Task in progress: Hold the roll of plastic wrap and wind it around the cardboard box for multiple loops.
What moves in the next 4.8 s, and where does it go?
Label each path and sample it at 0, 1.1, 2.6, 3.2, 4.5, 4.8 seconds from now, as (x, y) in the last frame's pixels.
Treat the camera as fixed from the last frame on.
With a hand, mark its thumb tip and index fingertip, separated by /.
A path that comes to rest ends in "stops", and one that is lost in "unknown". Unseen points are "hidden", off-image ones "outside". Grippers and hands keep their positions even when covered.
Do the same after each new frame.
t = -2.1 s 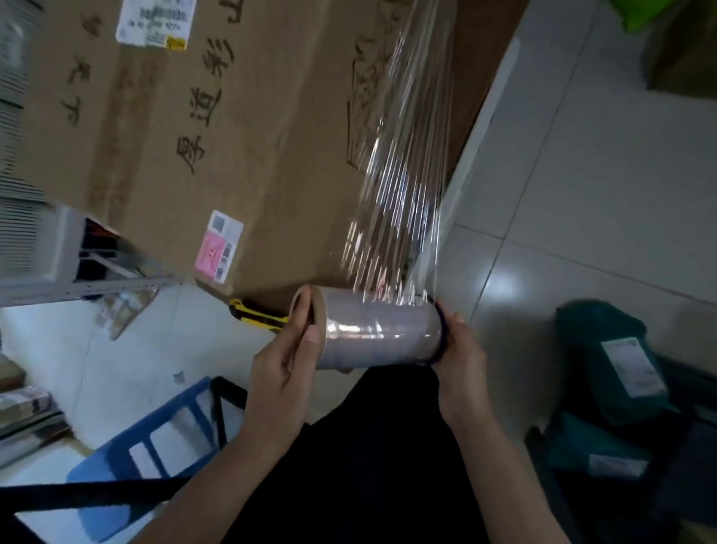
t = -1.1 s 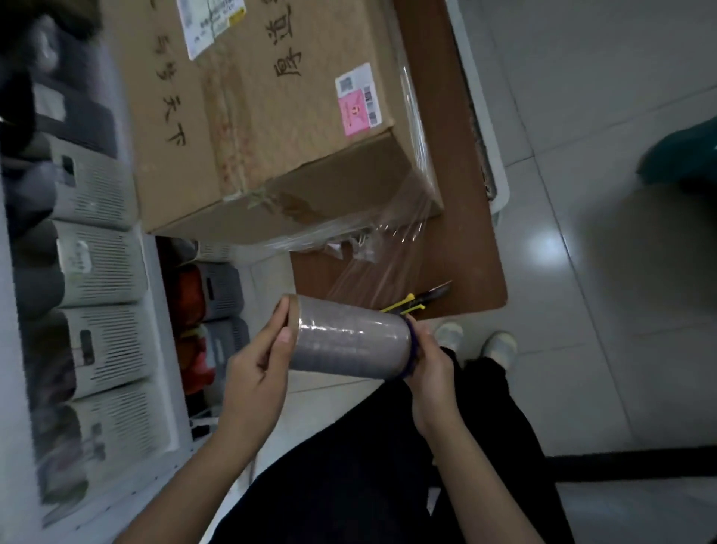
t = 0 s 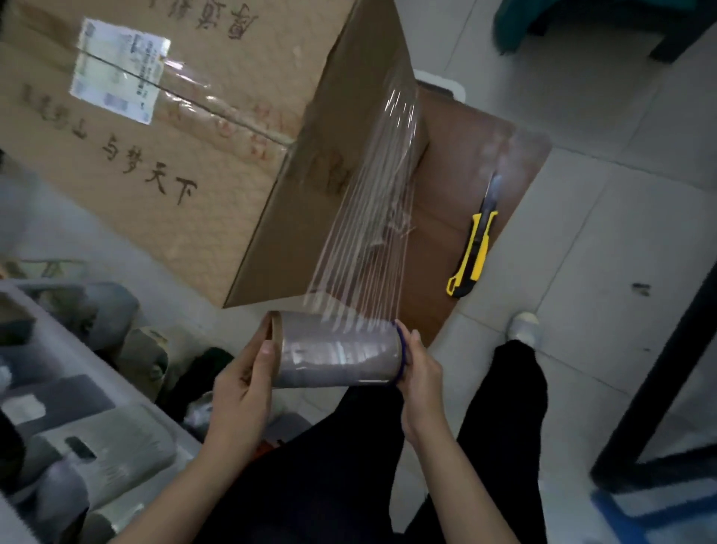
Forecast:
roll of clear plastic wrap: (336, 350) (212, 330) (54, 174) (39, 136) (98, 12) outside
left hand: (270, 338)/(275, 315) (159, 284)/(182, 280) outside/(29, 130) outside/(26, 91) outside outside
right hand: (406, 327)/(389, 322) (276, 347)/(269, 336) (110, 217)/(101, 202) (84, 186)/(90, 176) (120, 81)/(142, 95) (117, 48)/(130, 55)

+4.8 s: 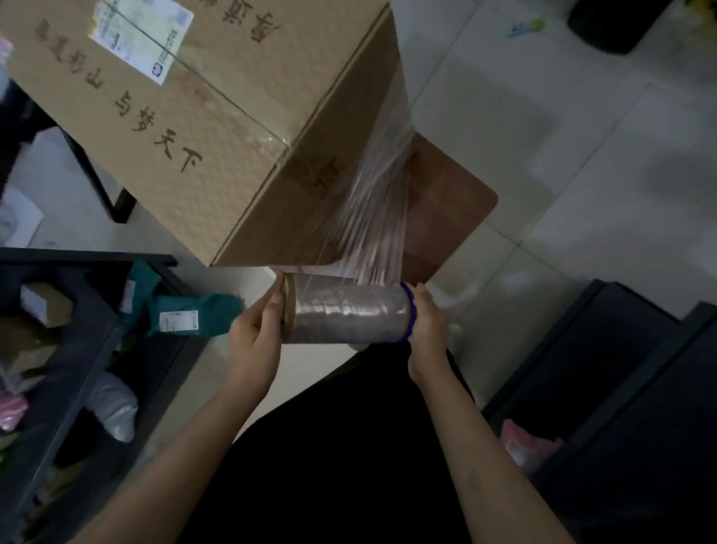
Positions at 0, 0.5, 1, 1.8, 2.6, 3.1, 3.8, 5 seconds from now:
roll of clear plastic wrap: (346, 311) (309, 336) (234, 349) (150, 281) (81, 186) (75, 102) (114, 21) outside
left hand: (274, 296)/(289, 291) (243, 315)/(259, 294) (177, 313)/(197, 323) (92, 243)/(127, 232) (40, 147)/(59, 153) (51, 54)/(58, 62) outside/(128, 1) outside
right hand: (408, 287)/(402, 281) (375, 323)/(365, 325) (306, 346)/(293, 343) (208, 308)/(204, 294) (130, 228)/(140, 219) (112, 159)/(119, 148) (121, 78)/(144, 77) (149, 44)/(155, 43)

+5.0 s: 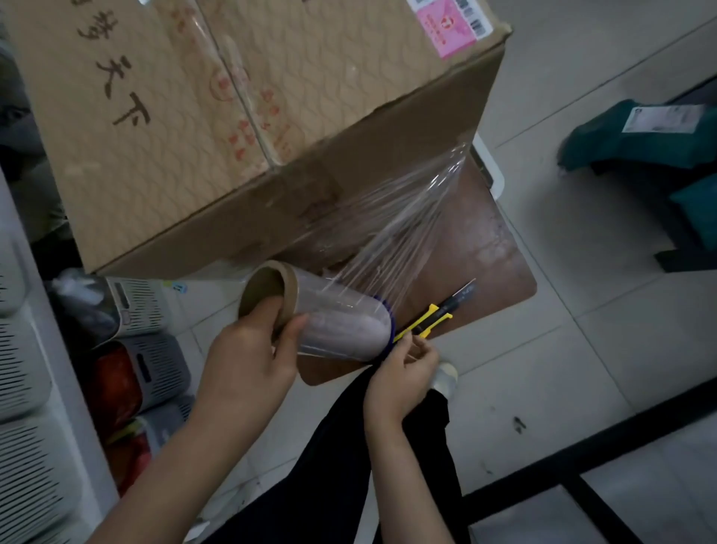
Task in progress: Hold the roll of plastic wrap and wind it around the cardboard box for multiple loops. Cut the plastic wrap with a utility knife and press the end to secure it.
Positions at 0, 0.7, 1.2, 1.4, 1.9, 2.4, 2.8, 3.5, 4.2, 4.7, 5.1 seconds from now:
roll of clear plastic wrap: (325, 317) (324, 312) (355, 349) (352, 348) (347, 347) (353, 353) (362, 346) (322, 371) (294, 312) (310, 318) (318, 318)
yellow and black utility knife: (430, 316) (468, 345) (412, 358) (399, 345) (390, 332) (398, 333) (441, 343) (510, 354) (468, 284) (461, 279) (467, 294)
left hand: (306, 315)/(291, 333) (310, 301)/(303, 318) (314, 309)/(320, 315) (313, 306)/(317, 317) (310, 298)/(303, 315) (308, 308)/(305, 325) (313, 308)/(312, 321) (277, 331)/(280, 354) (306, 355)/(311, 344) (329, 361)/(325, 339) (390, 328)/(356, 284)
right hand: (413, 334)/(408, 340) (445, 338)/(468, 345) (403, 366)/(406, 344) (392, 348)/(400, 336) (391, 347)/(397, 321) (443, 381)/(415, 321) (480, 386)/(455, 333) (505, 381)/(510, 343) (469, 302)/(485, 266) (447, 296)/(478, 256) (489, 295)/(481, 286)

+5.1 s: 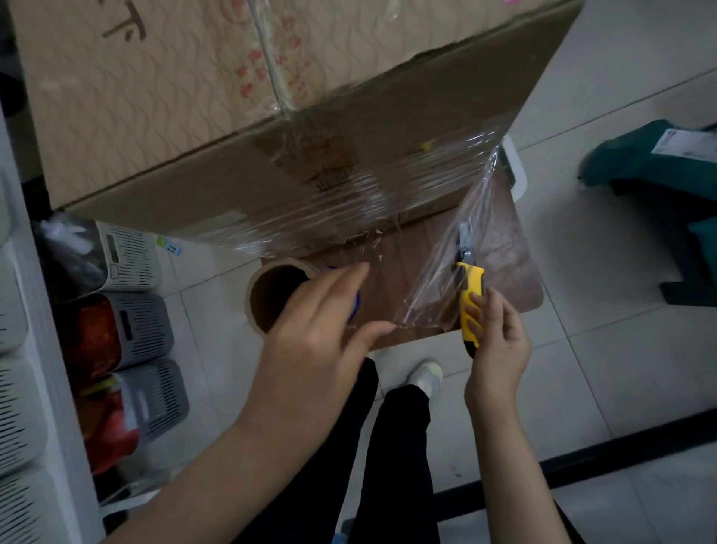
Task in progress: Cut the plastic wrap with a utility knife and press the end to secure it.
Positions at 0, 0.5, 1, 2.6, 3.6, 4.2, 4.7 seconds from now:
left hand: (390, 320)/(358, 267) (407, 294)/(411, 295) (327, 231)/(331, 226) (356, 201)/(373, 180) (337, 203)/(362, 183) (287, 237)/(305, 212) (303, 349)/(313, 316)
right hand: (495, 300)/(486, 290) (436, 316)/(433, 310) (347, 274)/(350, 282) (332, 235)/(333, 255) (377, 227)/(382, 210) (401, 266)/(394, 254) (388, 413)/(378, 412)

